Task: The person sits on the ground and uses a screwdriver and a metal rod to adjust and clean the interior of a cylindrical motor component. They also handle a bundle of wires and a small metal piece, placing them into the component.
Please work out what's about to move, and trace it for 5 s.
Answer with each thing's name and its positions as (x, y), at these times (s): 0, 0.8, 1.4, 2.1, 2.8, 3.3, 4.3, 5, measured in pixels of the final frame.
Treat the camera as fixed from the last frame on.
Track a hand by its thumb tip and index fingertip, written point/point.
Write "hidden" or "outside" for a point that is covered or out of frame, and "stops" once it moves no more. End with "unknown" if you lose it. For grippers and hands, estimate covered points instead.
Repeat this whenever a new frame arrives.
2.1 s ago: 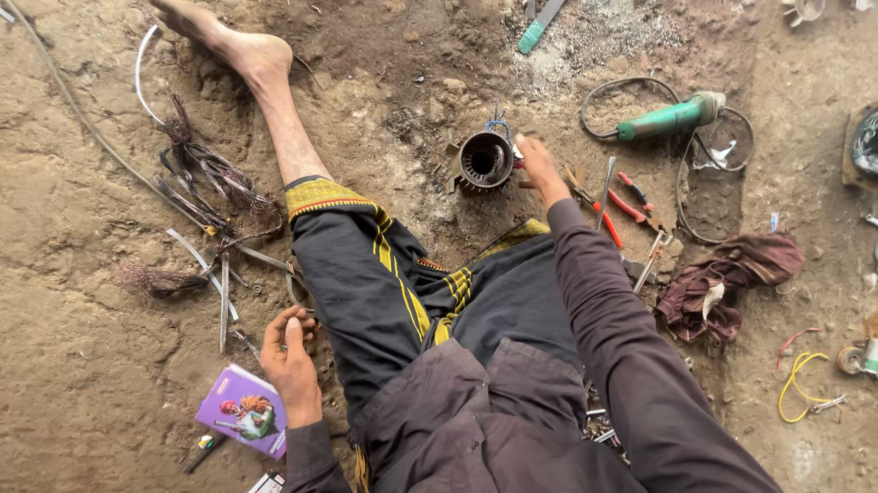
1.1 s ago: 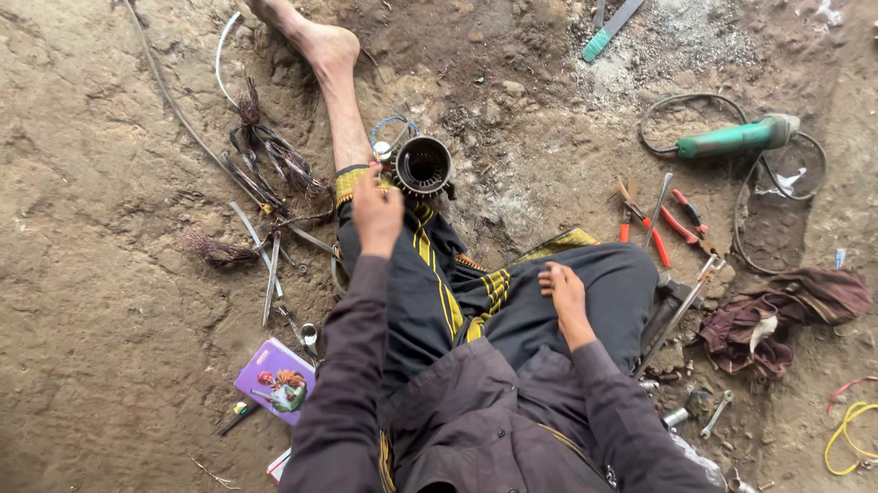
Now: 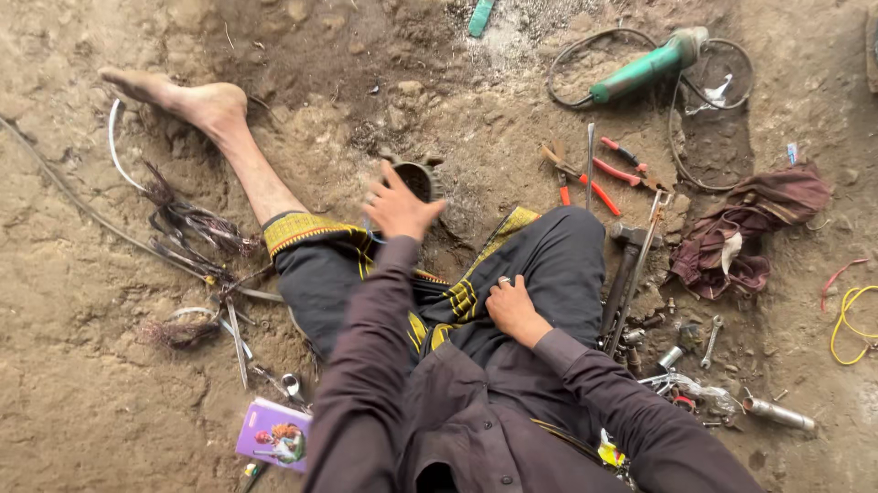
cylindrical motor housing with attached wires: (410, 183) (415, 189) (415, 189) (415, 189) (415, 189) (416, 187) (420, 238) (420, 238)
left hand: (446, 202)/(383, 156) (408, 262)/(407, 262) (424, 298)/(422, 293) (422, 296)/(420, 296) (423, 243)/(376, 179) (431, 224)/(399, 146) (339, 201)/(311, 188) (353, 215)/(338, 210)
right hand: (491, 305)/(496, 302) (477, 331)/(480, 329) (453, 338)/(453, 332) (456, 324)/(453, 314) (441, 303)/(428, 283) (490, 302)/(488, 295) (509, 261)/(491, 242) (452, 298)/(456, 290)

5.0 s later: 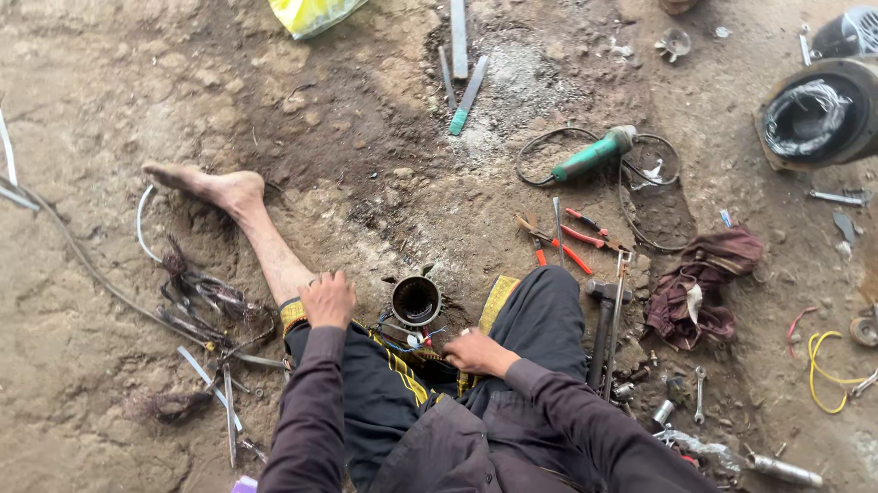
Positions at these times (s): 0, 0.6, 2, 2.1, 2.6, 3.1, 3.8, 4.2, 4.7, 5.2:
cylindrical motor housing with attached wires: (416, 301) (416, 301) (416, 301) (416, 301) (416, 301) (413, 307) (399, 291) stops
left hand: (353, 282)/(339, 278) (320, 280)/(301, 269) (310, 275)/(294, 260) (309, 275)/(297, 270) (386, 276)/(354, 248) (404, 297)/(382, 277) (387, 293)/(355, 287) (374, 334)/(373, 324) (394, 348)/(389, 347) (454, 383)/(453, 383)
right hand: (446, 360)/(449, 352) (471, 347)/(474, 346) (472, 348)/(471, 344) (473, 347)/(472, 344) (488, 323)/(490, 311) (620, 362)/(627, 357) (606, 341)/(617, 334) (594, 323)/(602, 315) (584, 328)/(586, 321) (583, 336)/(583, 330)

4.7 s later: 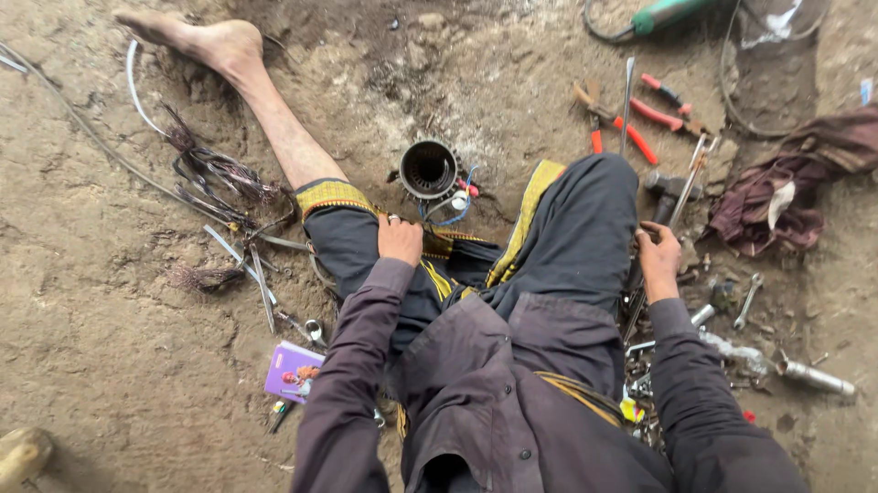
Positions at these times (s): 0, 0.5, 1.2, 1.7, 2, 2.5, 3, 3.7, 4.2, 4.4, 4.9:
left hand: (419, 232)/(415, 230) (481, 271)/(480, 271) (349, 223)/(339, 217) (377, 195)/(372, 194) (419, 218)/(414, 213) (457, 260)/(455, 256) (424, 217)/(418, 217) (381, 244)/(385, 232) stops
right hand: (636, 222)/(640, 214) (633, 230)/(633, 223) (645, 212)/(649, 199) (632, 211)/(633, 202) (629, 207)/(631, 196) (627, 219)/(629, 208) (651, 229)/(664, 215) (671, 253)/(657, 242) (686, 233)/(683, 227) (637, 253)/(635, 245) (697, 226)/(680, 224)

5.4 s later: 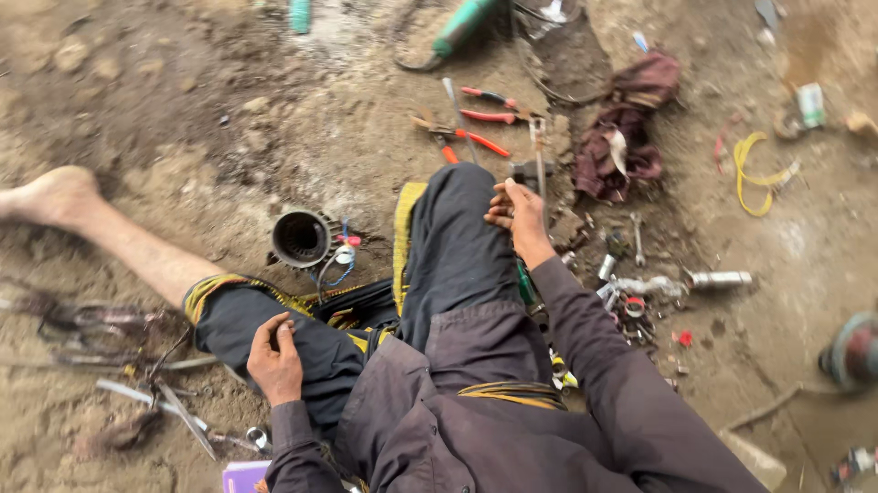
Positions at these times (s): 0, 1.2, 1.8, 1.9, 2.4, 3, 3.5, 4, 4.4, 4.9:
long steel screwdriver with green handle: (466, 140) (466, 140) (466, 140) (466, 140) (490, 194) (512, 226) (516, 188) (498, 153) (481, 122) (481, 122)
left hand: (282, 325)/(284, 316) (238, 352)/(226, 348) (240, 350)/(222, 345) (238, 350)/(219, 345) (246, 353)/(228, 344) (220, 378)/(207, 371) outside outside outside/(255, 488) (155, 450)/(148, 440)
right hand: (513, 177)/(499, 184) (414, 286)/(424, 268) (495, 327)/(489, 318) (488, 315)/(485, 302) (500, 269)/(502, 244) (533, 242)/(529, 231) (530, 246)/(527, 232) (514, 241)/(515, 230) (502, 273)/(503, 265) (485, 324)/(486, 324)

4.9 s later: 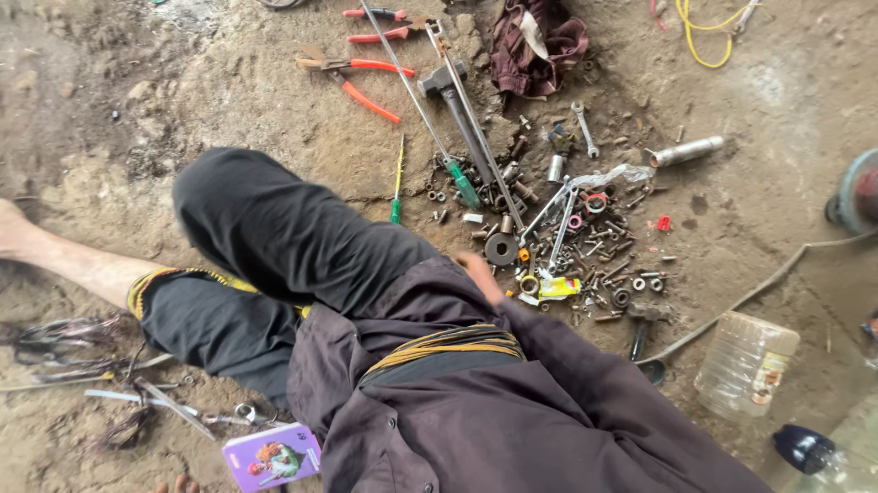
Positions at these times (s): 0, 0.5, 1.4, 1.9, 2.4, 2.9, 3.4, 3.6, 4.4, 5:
cylindrical motor housing with attached wires: (211, 212) (211, 212) (211, 212) (217, 204) (233, 200) (234, 199) (234, 191) (236, 194) (239, 196) (231, 189)
green-handled screwdriver with yellow shaft: (398, 185) (397, 168) (239, 191) (216, 184) (288, 174) (257, 193) (237, 184) (237, 191) (262, 205) (256, 200)
left hand: (136, 449)/(133, 442) outside (356, 253)/(351, 257) (276, 204)/(183, 219) (290, 212)/(203, 207) (277, 225)/(200, 198) (265, 228)/(204, 176) (268, 230)/(199, 177) (267, 229)/(207, 182) (250, 223)/(195, 172)
right hand: (439, 258)/(443, 258) (370, 186)/(388, 190) (284, 189)/(270, 176) (251, 180)/(243, 170) (327, 178)/(319, 162) (303, 192)/(289, 176) (265, 179)/(265, 171) (270, 186)/(264, 176) (300, 203)/(289, 190) (294, 195)/(282, 183)

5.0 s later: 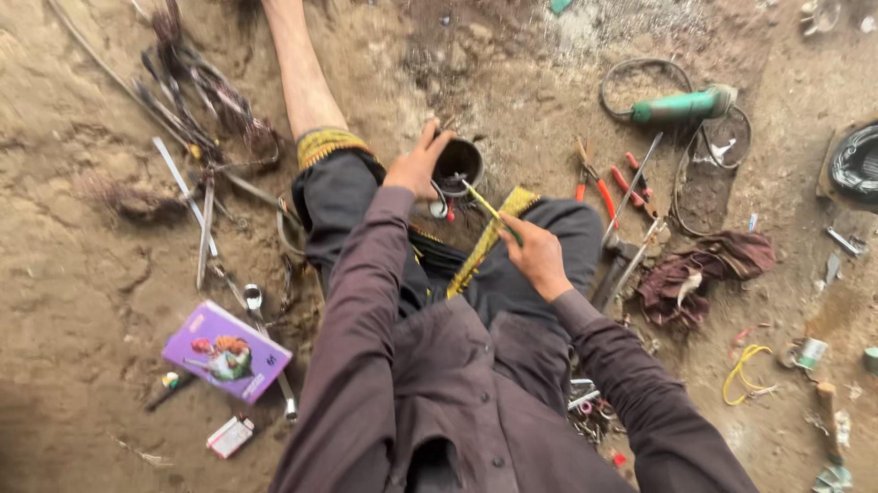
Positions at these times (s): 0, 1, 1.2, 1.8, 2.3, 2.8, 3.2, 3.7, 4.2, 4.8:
green-handled screwdriver with yellow shaft: (494, 214) (472, 156) (476, 150) (532, 196) (514, 191) (510, 186) (508, 185) (501, 184) (511, 184) (484, 196)
right hand: (503, 230)/(504, 213) (488, 105)/(476, 97) (489, 104)/(480, 99) (559, 194)/(556, 186) (530, 185)/(529, 177) (519, 181)/(515, 172) (517, 179)/(514, 170) (512, 177)/(509, 169) (559, 172)/(553, 167) (532, 188)/(523, 185)

